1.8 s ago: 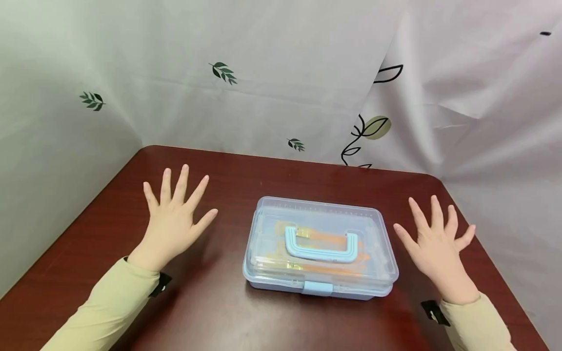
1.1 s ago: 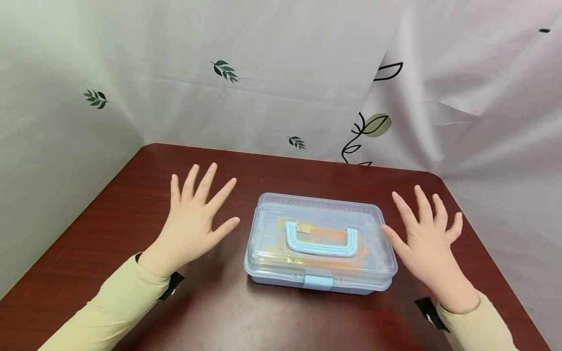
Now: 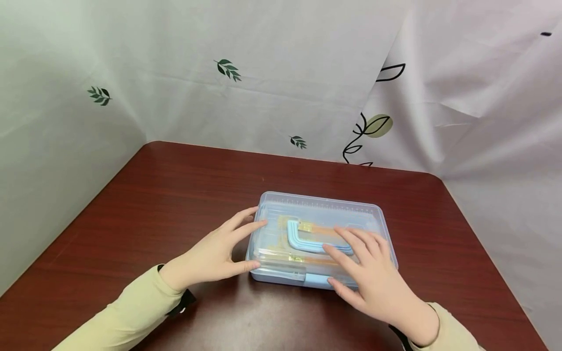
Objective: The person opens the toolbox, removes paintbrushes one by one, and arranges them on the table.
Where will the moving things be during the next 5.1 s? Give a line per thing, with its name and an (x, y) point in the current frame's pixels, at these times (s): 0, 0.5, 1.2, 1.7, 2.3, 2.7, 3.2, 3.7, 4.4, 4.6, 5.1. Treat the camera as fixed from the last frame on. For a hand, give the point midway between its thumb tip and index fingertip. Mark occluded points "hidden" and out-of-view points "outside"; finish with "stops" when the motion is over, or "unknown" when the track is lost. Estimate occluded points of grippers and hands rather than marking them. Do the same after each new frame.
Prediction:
right hand: (324, 265) (310, 278) (305, 289) (309, 286) (307, 291) (303, 294) (311, 294) stops

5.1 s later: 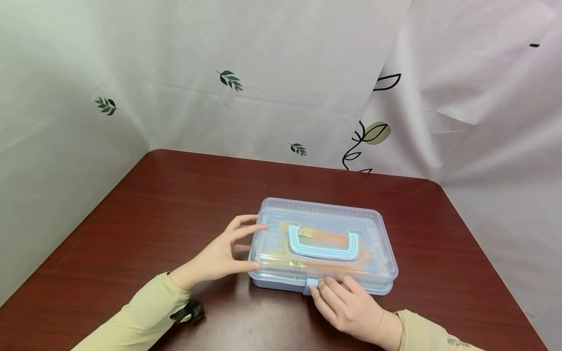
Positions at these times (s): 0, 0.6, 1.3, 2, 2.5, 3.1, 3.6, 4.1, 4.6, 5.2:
right hand: (313, 295) (315, 298) (322, 294) (320, 289) (319, 296) (316, 316) (310, 336) (310, 328) (312, 320) (313, 320)

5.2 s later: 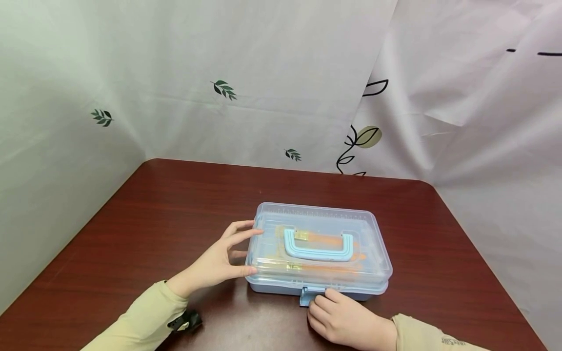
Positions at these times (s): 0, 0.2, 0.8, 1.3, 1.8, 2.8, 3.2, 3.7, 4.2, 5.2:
right hand: (311, 322) (311, 322) (312, 325) (316, 310) (336, 279) (367, 260) (362, 264) (363, 266) stops

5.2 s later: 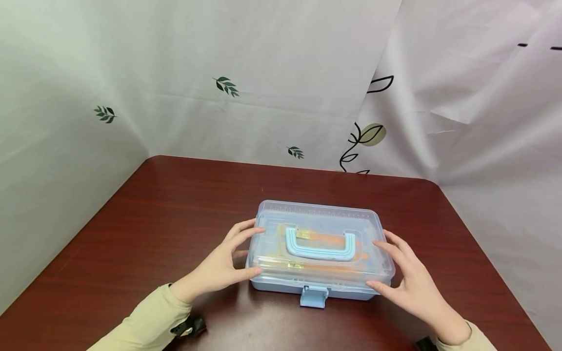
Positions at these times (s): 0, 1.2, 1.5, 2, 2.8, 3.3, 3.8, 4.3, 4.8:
blue plastic toolbox with clear lid: (320, 248) (320, 247) (320, 245) (320, 245) (321, 243) (322, 242) (321, 239) (320, 237) (320, 233)
left hand: (260, 253) (262, 236) (263, 230) (262, 231) (252, 230) (253, 220) (253, 204) (253, 194) (255, 183)
right hand: (369, 266) (371, 247) (373, 256) (377, 256) (387, 242) (390, 227) (391, 214) (393, 207) (393, 202)

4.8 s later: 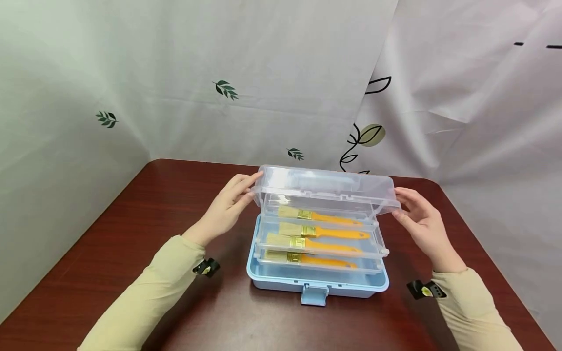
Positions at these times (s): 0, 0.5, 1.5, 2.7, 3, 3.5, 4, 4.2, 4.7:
left hand: (254, 184) (258, 167) (255, 176) (247, 166) (245, 162) (245, 160) (245, 165) (245, 166) (245, 170)
right hand: (392, 202) (389, 184) (386, 175) (382, 174) (387, 172) (386, 171) (381, 173) (381, 174) (378, 176)

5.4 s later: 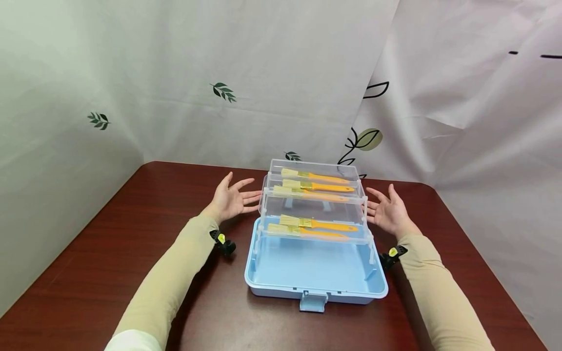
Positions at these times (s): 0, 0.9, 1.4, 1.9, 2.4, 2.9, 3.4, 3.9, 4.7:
left hand: (239, 174) (237, 175) (236, 165) (260, 182) (278, 209) (280, 212) (272, 211) stops
right hand: (376, 184) (381, 187) (394, 185) (396, 176) (393, 170) (382, 162) (372, 157) (344, 148) (317, 167)

